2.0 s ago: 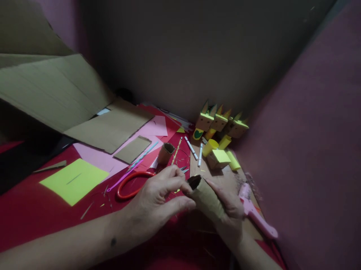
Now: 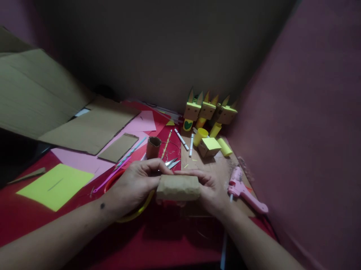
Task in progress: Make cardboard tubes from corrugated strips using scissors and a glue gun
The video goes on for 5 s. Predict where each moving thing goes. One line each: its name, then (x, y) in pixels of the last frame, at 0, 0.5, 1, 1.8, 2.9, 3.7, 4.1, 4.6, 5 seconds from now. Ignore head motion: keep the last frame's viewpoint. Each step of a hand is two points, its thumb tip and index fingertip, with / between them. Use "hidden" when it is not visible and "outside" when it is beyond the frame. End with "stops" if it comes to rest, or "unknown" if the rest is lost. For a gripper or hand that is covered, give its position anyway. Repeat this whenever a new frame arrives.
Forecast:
wider cardboard tube: (178, 188) (178, 186) (181, 190) (182, 178) (169, 159) (173, 160) (181, 166) (181, 163) (179, 161)
left hand: (174, 185)/(173, 179) (175, 181)/(175, 179) (170, 182)/(174, 183) (171, 175)/(168, 185) (160, 155)/(163, 154) (170, 163)/(174, 158) (179, 176)/(178, 171) (172, 177)/(175, 174) (171, 172)/(176, 169)
right hand: (183, 188)/(174, 176) (184, 183)/(176, 171) (183, 184)/(176, 171) (189, 178)/(177, 161) (183, 172)/(180, 169) (183, 163)/(181, 171) (176, 172)/(176, 157) unknown

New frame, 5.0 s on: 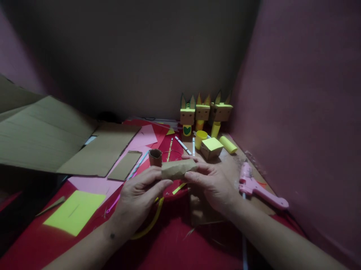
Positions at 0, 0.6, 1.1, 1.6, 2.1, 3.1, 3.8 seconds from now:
wider cardboard tube: (179, 169) (193, 169) (212, 170) (210, 171) (214, 176) (215, 180) (215, 179)
narrower cardboard tube: (155, 158) (155, 158) (197, 174) (198, 178) (200, 182) stops
left hand: (172, 181)/(177, 178) (159, 166)/(150, 143) (199, 186)/(201, 175) (207, 189)/(199, 170) (207, 192)/(204, 180) (206, 190)/(202, 173) (205, 193)/(204, 174)
right hand: (186, 174)/(186, 173) (190, 181)/(188, 168) (206, 181)/(206, 165) (208, 185)/(206, 156) (209, 191)/(205, 161) (207, 200)/(204, 160) (207, 196)/(204, 161)

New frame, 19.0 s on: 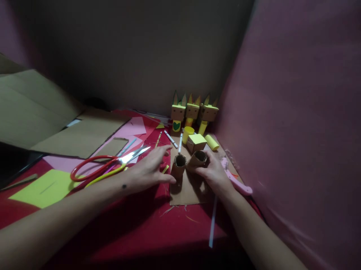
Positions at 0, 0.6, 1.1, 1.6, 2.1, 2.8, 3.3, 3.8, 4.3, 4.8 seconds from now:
wider cardboard tube: (196, 161) (194, 163) (197, 166) (197, 164) (196, 165) (196, 167) (207, 157) (178, 163) (178, 168) (179, 169)
narrower cardboard tube: (178, 167) (180, 163) (180, 164) (181, 164) (184, 165) (180, 166) (179, 168) (167, 153) (157, 140) (164, 142)
left hand: (176, 179)/(174, 148) (187, 176)/(185, 163) (186, 177)/(185, 164) (187, 177)/(185, 164) (185, 180)/(183, 165) (187, 174)/(183, 166) (185, 174)/(178, 149) (183, 179)/(186, 149) (166, 147)/(162, 135) (167, 149)/(168, 136)
right hand: (192, 168)/(196, 157) (191, 172)/(191, 157) (190, 173)/(193, 152) (187, 173)/(191, 157) (187, 175)/(190, 158) (191, 178)/(191, 156) (199, 164)/(210, 147) (169, 178)/(176, 132) (180, 173)/(189, 141) (178, 177)/(178, 151)

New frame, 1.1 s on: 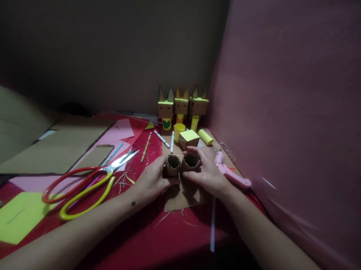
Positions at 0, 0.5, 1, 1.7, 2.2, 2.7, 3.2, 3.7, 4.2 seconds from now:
wider cardboard tube: (190, 165) (190, 163) (188, 165) (190, 167) (199, 156) (163, 168) (169, 171) (171, 171) (174, 171)
narrower cardboard tube: (173, 166) (174, 165) (176, 166) (172, 168) (169, 171) (155, 156) (144, 143) (153, 144) (157, 149)
left hand: (180, 179)/(177, 164) (181, 178)/(177, 165) (180, 182)/(176, 166) (180, 175)/(175, 168) (177, 177)/(167, 150) (173, 185)/(172, 151) (154, 149)/(148, 136) (157, 151)/(157, 137) (157, 152)/(157, 135)
right hand: (183, 174)/(185, 151) (180, 175)/(183, 157) (180, 177)/(182, 157) (185, 180)/(182, 156) (191, 164)/(201, 144) (152, 190)/(158, 133) (171, 177)/(178, 140) (170, 181)/(168, 151) (172, 180)/(166, 158)

